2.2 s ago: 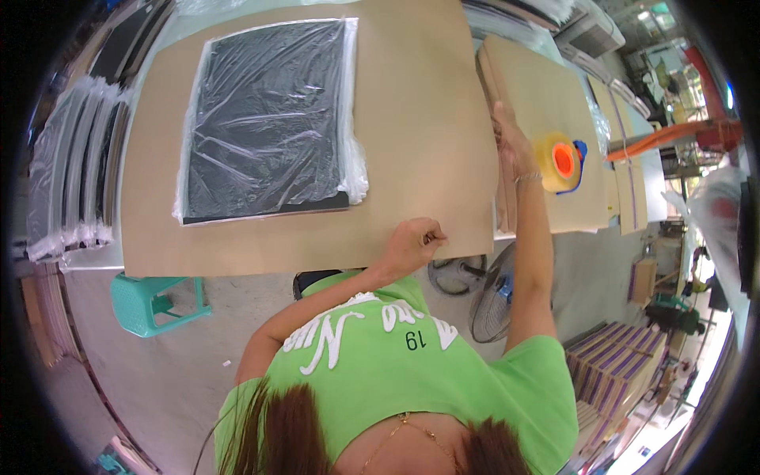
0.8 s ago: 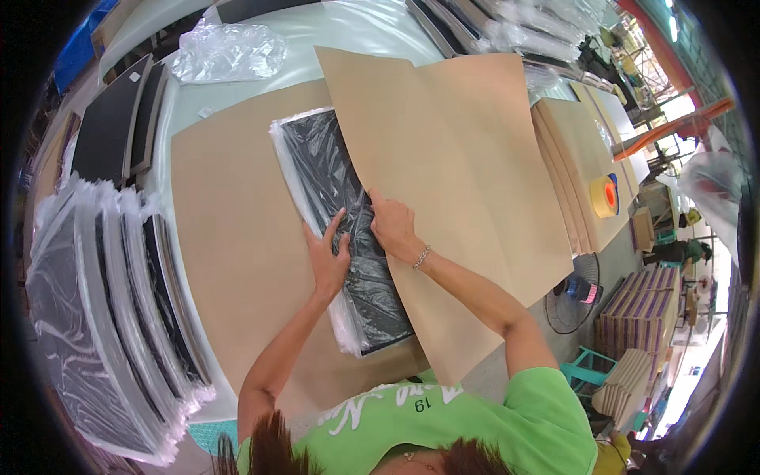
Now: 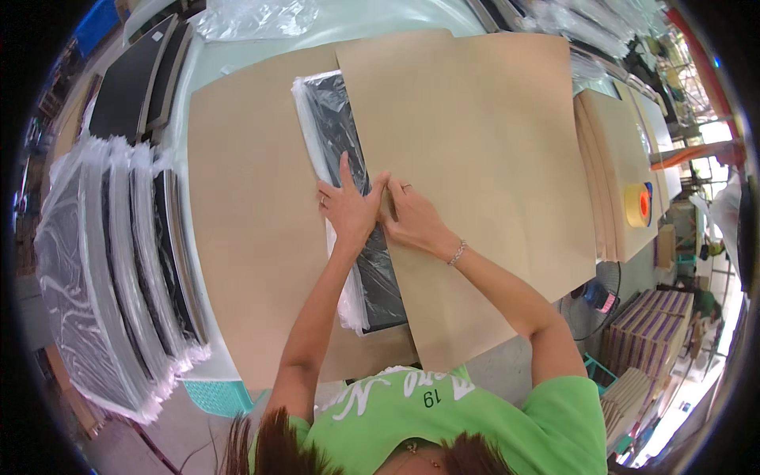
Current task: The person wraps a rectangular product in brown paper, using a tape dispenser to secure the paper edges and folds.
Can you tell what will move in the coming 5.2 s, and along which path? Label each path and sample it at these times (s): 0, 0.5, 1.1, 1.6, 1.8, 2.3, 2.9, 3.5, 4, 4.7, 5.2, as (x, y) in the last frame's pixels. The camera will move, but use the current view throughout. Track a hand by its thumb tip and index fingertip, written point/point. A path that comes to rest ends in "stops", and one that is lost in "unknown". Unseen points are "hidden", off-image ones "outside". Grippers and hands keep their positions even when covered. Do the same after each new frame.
brown paper sheet: (386, 190) (391, 201) (395, 185) (395, 191) (400, 190) (388, 212) (394, 218) (344, 224) (340, 232) (380, 236) (418, 215)
left hand: (386, 179)/(341, 157) (375, 179)/(334, 157) (362, 196)/(324, 176) (362, 190)/(328, 170) (367, 185)/(334, 163) (375, 174)/(342, 152) (216, 289)/(206, 291) (225, 295)/(220, 293) (243, 282)/(208, 264) (282, 154)/(258, 159) (436, 175)/(426, 176)
right hand: (384, 210)/(391, 186) (496, 164)/(496, 148) (480, 155)/(476, 138) (502, 233)/(503, 211) (504, 225)/(508, 201) (414, 137)/(414, 110) (420, 133)/(419, 106) unknown

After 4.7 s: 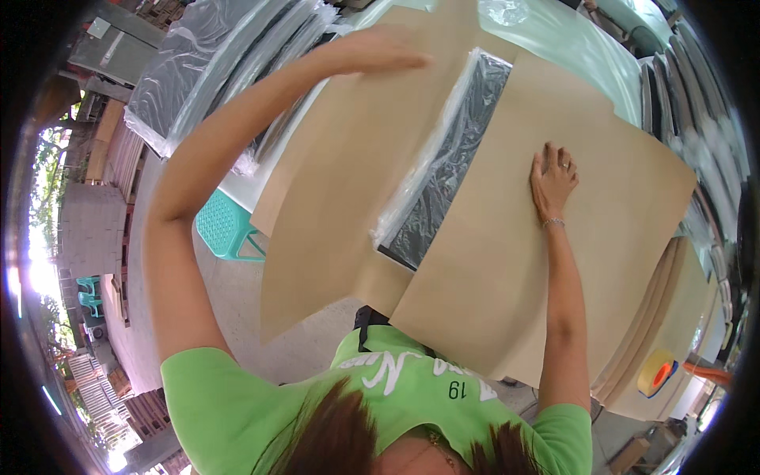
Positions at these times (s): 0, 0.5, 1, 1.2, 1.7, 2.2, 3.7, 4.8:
brown paper sheet: (451, 196) (490, 214) (502, 206) (508, 202) (509, 200) (492, 190) (491, 189) (502, 207)
left hand: (431, 69)/(411, 66) (526, 194)/(518, 190) (543, 180)/(525, 185) (546, 183)/(529, 191) (547, 170)/(527, 195) (499, 166)/(496, 145) (459, 197)/(460, 157) (503, 186)/(536, 161)
right hand: (540, 158)/(549, 146) (537, 172)/(542, 154) (543, 184)/(544, 162) (543, 185)/(544, 163) (541, 191)/(544, 192) (543, 197)/(550, 210) (546, 197)/(551, 205) (653, 373)/(652, 368)

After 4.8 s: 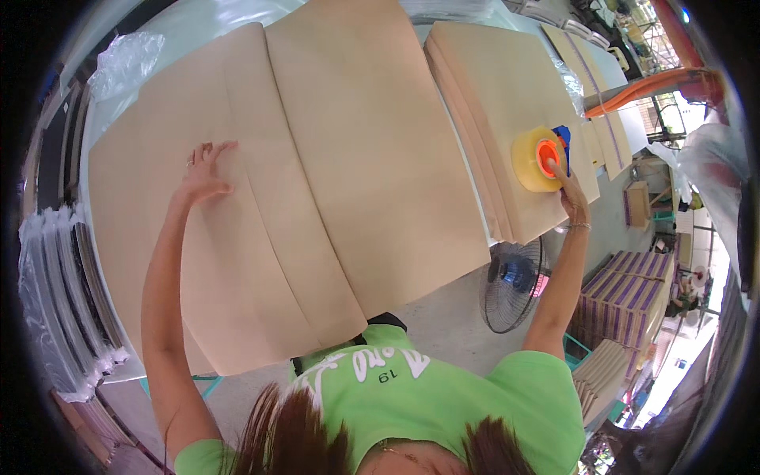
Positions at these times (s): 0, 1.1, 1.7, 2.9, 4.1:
brown paper sheet: (243, 202) (231, 218) (217, 206) (242, 187) (233, 203)
blue and orange tape dispenser: (543, 158) (220, 176) (245, 161) (251, 112) (401, 363)
left hand: (228, 189)/(234, 141) (259, 168)/(260, 136) (255, 105)/(264, 107) (259, 79)/(272, 62) (280, 158)/(280, 125)
right hand: (557, 163)/(554, 158) (233, 178)/(226, 151) (229, 171)/(229, 143) (237, 92)/(260, 86) (421, 327)/(416, 323)

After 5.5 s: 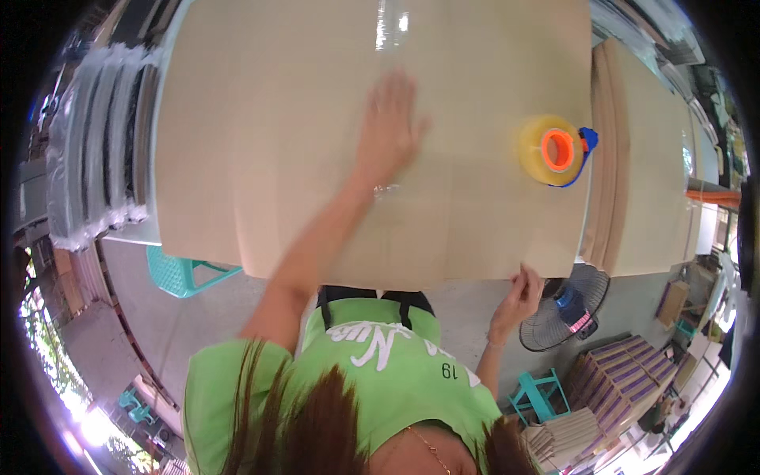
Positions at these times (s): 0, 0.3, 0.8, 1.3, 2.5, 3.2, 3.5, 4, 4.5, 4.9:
brown paper sheet: (350, 119) (336, 125) (337, 135) (329, 142) (334, 143) (340, 142) (337, 124) (338, 133) (341, 137) (335, 141)
left hand: (424, 117)/(410, 79) (346, 301)/(354, 282) (242, 242)/(252, 208) (243, 226)/(260, 193) (274, 269)/(284, 235) (273, 280)/(272, 267) (239, 198)/(258, 201) (290, 252)/(305, 257) (305, 121)/(305, 92) (353, 185)/(348, 136)
right hand: (522, 276)/(522, 265) (481, 221)/(478, 200) (456, 238)/(416, 202) (462, 213)/(429, 190) (409, 264)/(402, 247) (374, 313)/(360, 309) (448, 201)/(436, 216) (399, 253)/(385, 267) (394, 80)/(396, 54) (362, 183)/(358, 137)

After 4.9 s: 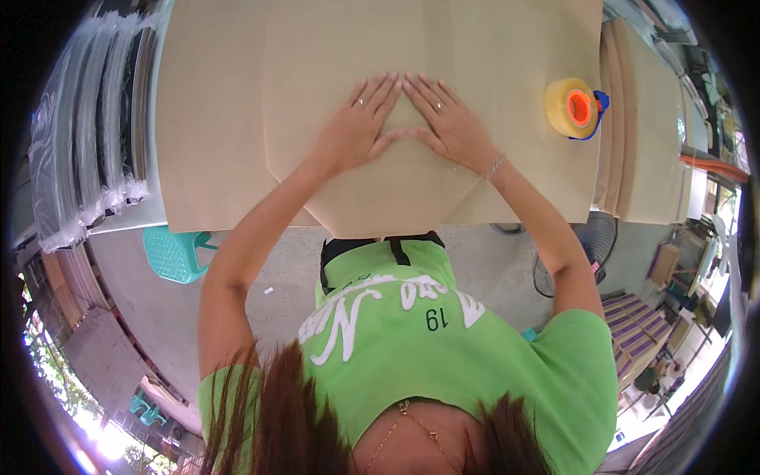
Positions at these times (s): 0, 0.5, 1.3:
brown paper sheet: (374, 89) (368, 80) (355, 75)
left hand: (400, 130)/(397, 82) (400, 165)/(406, 114) (299, 159)/(274, 123)
right hand: (411, 128)/(409, 83) (429, 166)/(423, 122) (403, 159)/(400, 110)

